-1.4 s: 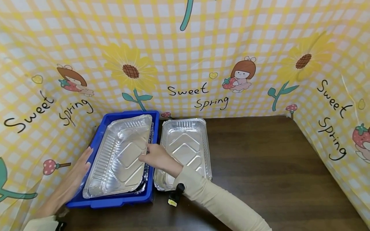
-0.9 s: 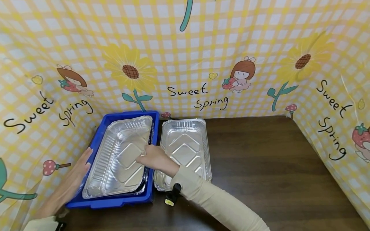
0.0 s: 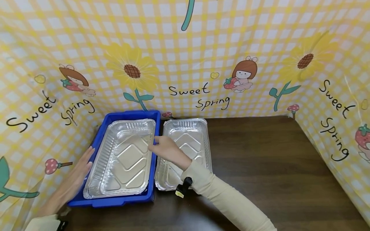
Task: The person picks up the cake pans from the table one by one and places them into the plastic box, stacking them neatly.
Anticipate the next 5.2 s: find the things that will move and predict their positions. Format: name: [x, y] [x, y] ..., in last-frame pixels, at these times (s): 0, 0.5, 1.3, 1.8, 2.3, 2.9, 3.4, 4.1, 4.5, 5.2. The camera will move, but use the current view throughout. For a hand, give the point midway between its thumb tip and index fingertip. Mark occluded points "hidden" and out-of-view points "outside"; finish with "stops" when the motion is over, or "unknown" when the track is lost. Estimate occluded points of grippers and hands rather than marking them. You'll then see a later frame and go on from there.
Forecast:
right hand: [147, 147] [160, 137] [179, 136] [189, 136] [198, 137] [204, 139] [205, 142] [202, 146] stops

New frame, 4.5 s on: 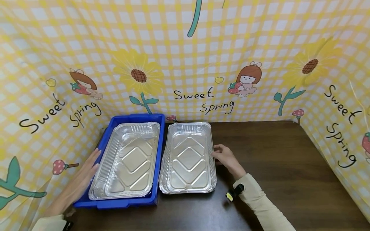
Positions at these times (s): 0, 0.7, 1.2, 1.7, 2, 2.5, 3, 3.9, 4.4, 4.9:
aluminum foil cake pan: [188, 158] [188, 158] [189, 159] [189, 159] [190, 156] [192, 152] [193, 149] [179, 141] [165, 140] [155, 139]
right hand: [206, 151] [207, 150] [207, 151] [207, 151] [208, 149] [210, 146] [213, 140] [200, 132] [188, 129] [178, 127]

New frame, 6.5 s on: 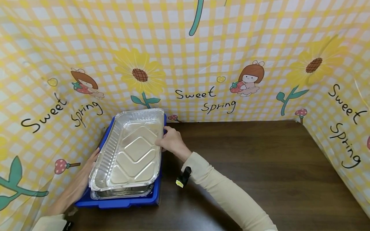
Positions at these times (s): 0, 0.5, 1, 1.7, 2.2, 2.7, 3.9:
aluminum foil cake pan: [131, 150] [130, 152] [128, 154] [127, 156] [127, 156] [128, 159] [129, 160]
right hand: [156, 134] [153, 134] [148, 137] [145, 142] [145, 145] [147, 149] [153, 140]

